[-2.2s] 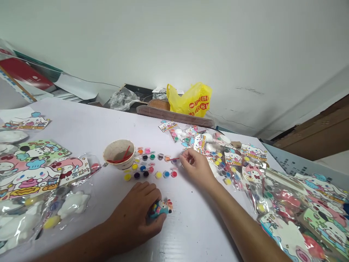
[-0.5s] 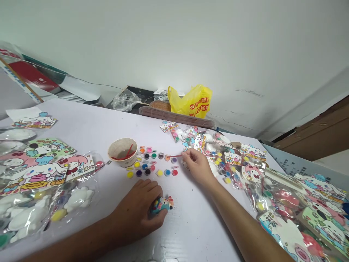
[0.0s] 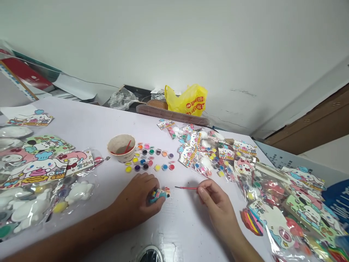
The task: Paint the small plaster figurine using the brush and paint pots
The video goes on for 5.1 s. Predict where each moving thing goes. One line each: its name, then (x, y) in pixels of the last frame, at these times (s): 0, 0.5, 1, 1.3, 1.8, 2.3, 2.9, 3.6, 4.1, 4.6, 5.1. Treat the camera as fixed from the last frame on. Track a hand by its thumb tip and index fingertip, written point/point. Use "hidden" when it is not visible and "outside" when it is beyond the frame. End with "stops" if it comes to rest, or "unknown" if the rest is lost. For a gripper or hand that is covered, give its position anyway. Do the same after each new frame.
thin red paintbrush: (188, 188) (181, 193) (180, 194) (180, 193) (182, 193) (183, 190) (182, 192) (181, 194) (184, 194) (180, 195) (181, 195)
left hand: (159, 196)/(154, 198) (160, 197)/(153, 198) (161, 198)/(153, 199) (161, 197)/(153, 198) (162, 197)/(153, 198) (162, 198)/(152, 199) (162, 196)/(153, 199) (162, 195)/(153, 197) (162, 194)/(153, 197) (162, 190)/(152, 196) (162, 187)/(153, 194)
right hand: (198, 184)/(198, 193) (191, 191)/(192, 198) (190, 192)/(191, 199) (190, 193)/(192, 200) (192, 193)/(193, 199) (192, 192)/(193, 197) (192, 191)/(194, 199) (192, 193)/(195, 201) (193, 193)/(196, 201) (190, 197)/(193, 206) (190, 200)/(195, 209)

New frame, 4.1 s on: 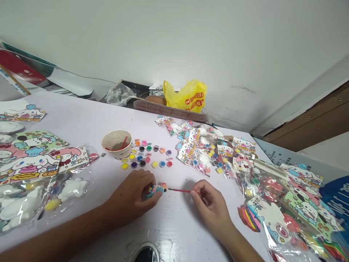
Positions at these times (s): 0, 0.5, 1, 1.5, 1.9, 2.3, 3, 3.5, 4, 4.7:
small painted plaster figurine: (156, 189) (155, 187) (155, 186) (156, 188) (156, 189) (156, 189) (156, 189) (156, 190) (160, 195) (168, 203)
thin red paintbrush: (182, 191) (178, 192) (179, 192) (181, 191) (177, 193) (176, 192) (176, 194) (176, 194) (192, 178) (188, 182)
left hand: (159, 191)/(151, 194) (159, 187)/(149, 193) (159, 184)/(150, 191) (158, 189)/(149, 191) (158, 193)/(151, 190) (158, 193)/(151, 189) (159, 194)/(151, 190) (159, 194)/(151, 189) (155, 203)/(158, 194) (167, 207)/(157, 222)
right hand: (192, 190)/(194, 198) (188, 194)/(191, 204) (188, 197)/(193, 206) (190, 197)/(193, 204) (188, 198)/(190, 205) (187, 198)/(190, 205) (187, 198)/(190, 206) (187, 199)/(191, 206) (202, 181)/(200, 191) (192, 189)/(190, 200)

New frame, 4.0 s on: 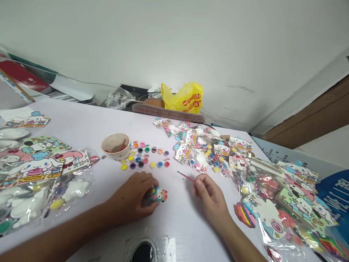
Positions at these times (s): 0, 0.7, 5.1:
thin red paintbrush: (188, 177) (182, 180) (126, 179)
left hand: (153, 202)/(155, 193) (162, 204)/(153, 218) (137, 184)/(133, 204)
right hand: (197, 179)/(196, 189) (185, 186)/(184, 198) unknown

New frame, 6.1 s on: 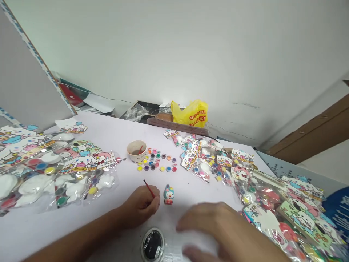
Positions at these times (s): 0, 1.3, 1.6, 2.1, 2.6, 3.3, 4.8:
thin red paintbrush: (151, 191) (178, 163) (151, 140) (134, 148) hidden hidden (148, 143)
left hand: (160, 198)/(149, 212) (156, 194)/(152, 196) (158, 195)/(154, 197) stops

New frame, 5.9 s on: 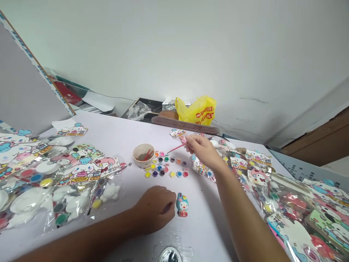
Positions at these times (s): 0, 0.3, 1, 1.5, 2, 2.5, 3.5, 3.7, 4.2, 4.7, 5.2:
thin red paintbrush: (176, 148) (189, 154) (184, 159) (179, 163) (172, 162) (167, 159) (148, 143) (145, 143) (148, 136) (156, 148) (156, 150)
paper cup of rinse water: (144, 155) (144, 155) (144, 155) (144, 155) (144, 155) (144, 155) (143, 155) (141, 155) (133, 153) stops
right hand: (185, 136)/(189, 150) (198, 141)/(205, 154) (191, 153)/(197, 159) (189, 155)/(191, 160) (182, 155)/(183, 159) (175, 153)/(177, 158) (157, 141)/(157, 145) (152, 141)/(153, 145) (158, 134)/(157, 139) (160, 146)/(161, 149) (160, 146)/(162, 150)

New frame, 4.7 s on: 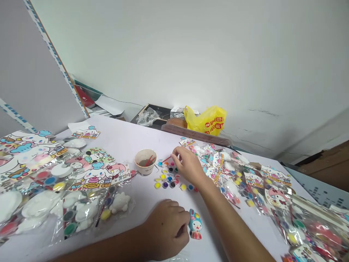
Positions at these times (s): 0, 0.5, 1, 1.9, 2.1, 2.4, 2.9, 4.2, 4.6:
thin red paintbrush: (168, 158) (167, 159) (167, 160) (169, 159) (183, 160) (215, 202) (212, 214) (218, 213) (217, 215)
left hand: (180, 232)/(180, 231) (181, 232)/(180, 233) (181, 233)/(180, 232) (181, 231)/(180, 232) (179, 233)/(178, 234) (176, 226)/(178, 228) (176, 225)/(179, 228) (184, 240)/(193, 211) (178, 236)/(188, 223)
right hand: (173, 155)/(174, 159) (172, 155)/(173, 160) (173, 155)/(175, 161) (177, 153)/(180, 160) (194, 156)/(195, 164) (229, 199)/(227, 208) (227, 215)/(226, 222) (229, 204)/(229, 221) (229, 205)/(231, 220)

